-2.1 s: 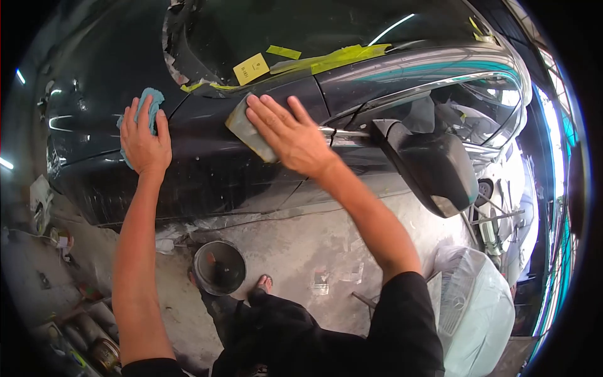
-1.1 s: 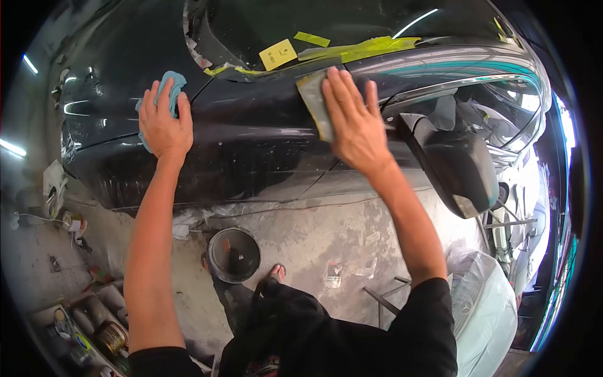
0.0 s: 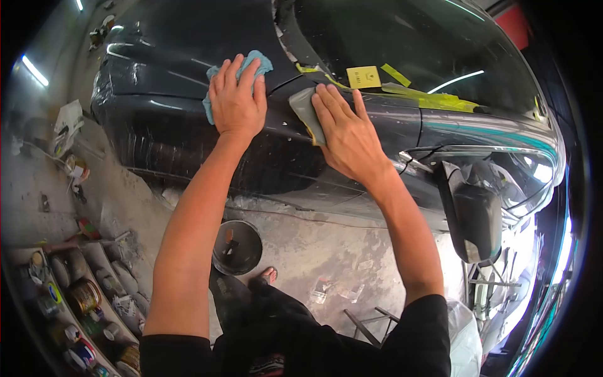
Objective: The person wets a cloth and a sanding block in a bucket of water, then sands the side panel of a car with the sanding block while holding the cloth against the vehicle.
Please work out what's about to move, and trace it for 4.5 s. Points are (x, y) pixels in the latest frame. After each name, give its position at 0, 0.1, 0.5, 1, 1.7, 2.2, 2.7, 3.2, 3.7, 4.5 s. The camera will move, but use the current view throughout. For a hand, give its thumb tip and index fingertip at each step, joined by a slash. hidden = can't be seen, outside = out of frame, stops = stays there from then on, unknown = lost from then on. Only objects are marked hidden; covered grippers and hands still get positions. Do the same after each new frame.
light blue cloth: (236, 80) (237, 80) (237, 79) (234, 80) (241, 80) (245, 76) (254, 73) (271, 67) (273, 66) hidden
grey and yellow sanding block: (312, 114) (292, 99) (298, 101) (284, 107) (380, 137) (398, 142) (395, 136) (338, 116) (398, 129) (386, 134)
left hand: (259, 77)/(256, 59) (260, 79)/(258, 61) (260, 77)/(256, 60) (257, 76)/(255, 61) (255, 77)/(253, 63) (259, 78)/(255, 62) (267, 80)/(270, 56) (272, 80)/(285, 60) (274, 78)/(288, 60) unknown
right hand: (319, 132)/(320, 99) (295, 117)/(298, 84) (307, 121)/(302, 86) (289, 124)/(288, 88) (392, 150)/(388, 118) (402, 158)/(410, 126) (379, 142)/(414, 131) (319, 123)/(362, 117) (383, 123)/(420, 135) (360, 122)/(402, 138)

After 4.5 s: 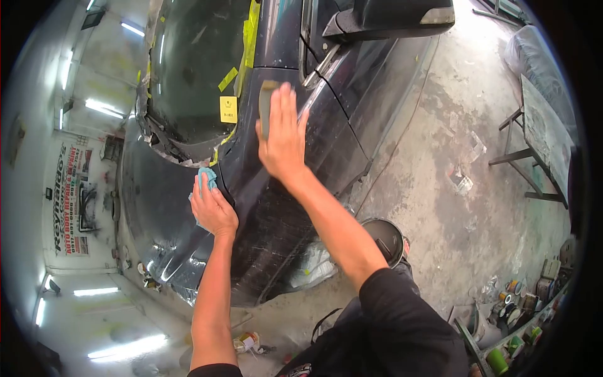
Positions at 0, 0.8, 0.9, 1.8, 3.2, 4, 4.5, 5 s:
grey and yellow sanding block: (270, 109) (280, 98) (257, 100) (300, 89) (278, 104) (290, 101) (267, 97) (254, 145)
right hand: (257, 131)/(276, 95) (274, 117)/(279, 78) (259, 119)/(258, 77) (297, 110)/(297, 80) (278, 119)/(291, 83) (297, 109)/(287, 82) (278, 107)/(264, 80) (269, 150)/(247, 129)

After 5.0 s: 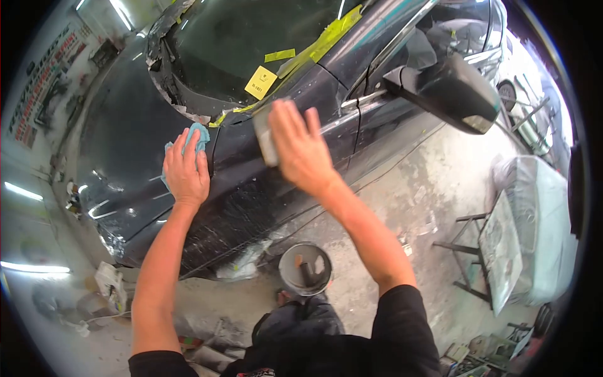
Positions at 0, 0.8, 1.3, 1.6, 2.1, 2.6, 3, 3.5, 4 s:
light blue cloth: (188, 147) (184, 150) (179, 156) (179, 157) (176, 158) (194, 159) (275, 109) (322, 219) (301, 261)
grey and yellow sanding block: (271, 133) (312, 94) (256, 146) (241, 148) (238, 157) (313, 161) (309, 279) (306, 283) (312, 267)
left hand: (200, 151)/(195, 131) (198, 153)/(193, 133) (197, 153)/(192, 135) (196, 153)/(191, 136) (189, 152)/(187, 136) (212, 163)/(207, 145) (287, 120)/(306, 112) (325, 230)/(336, 227) (304, 267)/(307, 262)
right hand: (282, 145)/(275, 114) (323, 109)/(314, 73) (265, 160)/(248, 128) (251, 163)/(232, 132) (253, 165)/(232, 137) (306, 177)/(317, 153) (301, 288)/(310, 278) (303, 283)/(311, 278) (311, 266)/(319, 264)

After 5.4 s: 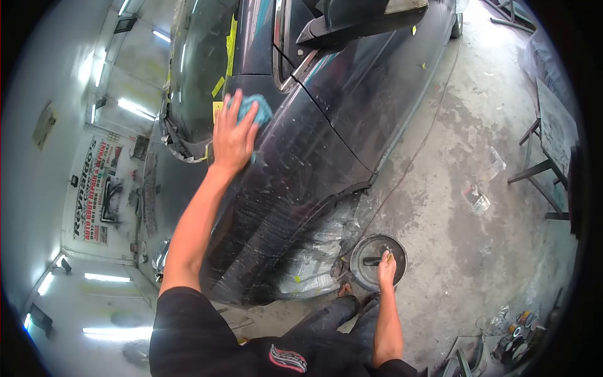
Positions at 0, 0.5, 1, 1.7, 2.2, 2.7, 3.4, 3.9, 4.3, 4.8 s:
light blue cloth: (249, 113) (225, 141) (192, 167) stops
grey and yellow sanding block: (387, 255) (335, 214) (224, 151) (251, 119) (266, 98) (248, 127) (260, 106) (248, 88) (254, 102) (234, 103)
left hand: (256, 125)/(255, 104) (231, 152)/(223, 131) (191, 167)/(190, 158) stops
right hand: (387, 249)/(385, 254) (333, 213)/(336, 203) (212, 160)/(232, 142) (234, 127)/(261, 110) (248, 110)/(273, 94) (234, 139)/(255, 119) (244, 118)/(268, 100) (238, 107)/(256, 83) (245, 117)/(257, 93) (232, 116)/(235, 88)

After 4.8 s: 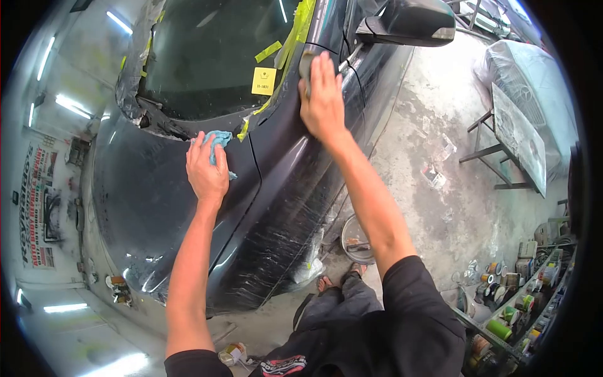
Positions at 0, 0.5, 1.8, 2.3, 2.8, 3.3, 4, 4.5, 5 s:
grey and yellow sanding block: (310, 72) (288, 115) (266, 188) (284, 128) (307, 128) (263, 203) (322, 100) (323, 97) (343, 73)
right hand: (299, 86)/(318, 56) (288, 120)/(289, 88) (273, 198)/(260, 171) (290, 141)/(287, 111) (298, 140)/(314, 116) (268, 215)/(264, 188) (312, 99)/(330, 91) (311, 103)/(333, 91) (328, 76)/(347, 67)

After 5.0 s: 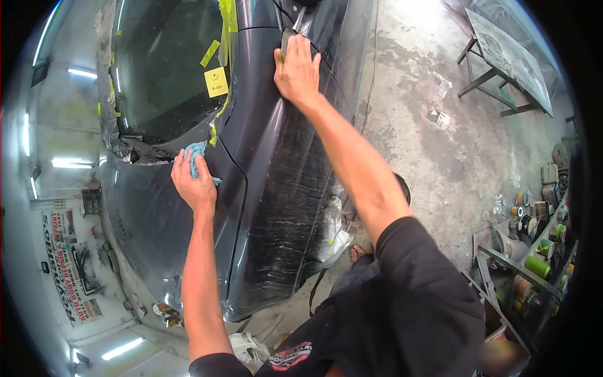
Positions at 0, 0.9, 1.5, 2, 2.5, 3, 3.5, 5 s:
light blue cloth: (195, 158) (249, 66) (251, 67) (250, 67) (246, 67) (246, 69) (248, 77) (248, 77)
grey and yellow sanding block: (289, 44) (292, 45) (291, 58) (327, 35) (308, 57) (312, 50) (297, 91) (301, 101)
left hand: (199, 158)/(190, 150) (261, 63)/(250, 47) (259, 62)/(245, 45) (258, 61)/(243, 44) (256, 61)/(242, 44) (262, 63)/(245, 51) (265, 63)/(249, 69) (262, 63)/(247, 67)
right hand: (274, 53)/(292, 36) (284, 56)/(297, 32) (281, 73)/(296, 44) (315, 29)/(320, 16) (296, 67)/(298, 42) (296, 60)/(302, 37) (285, 105)/(288, 77) (289, 125)/(293, 100)

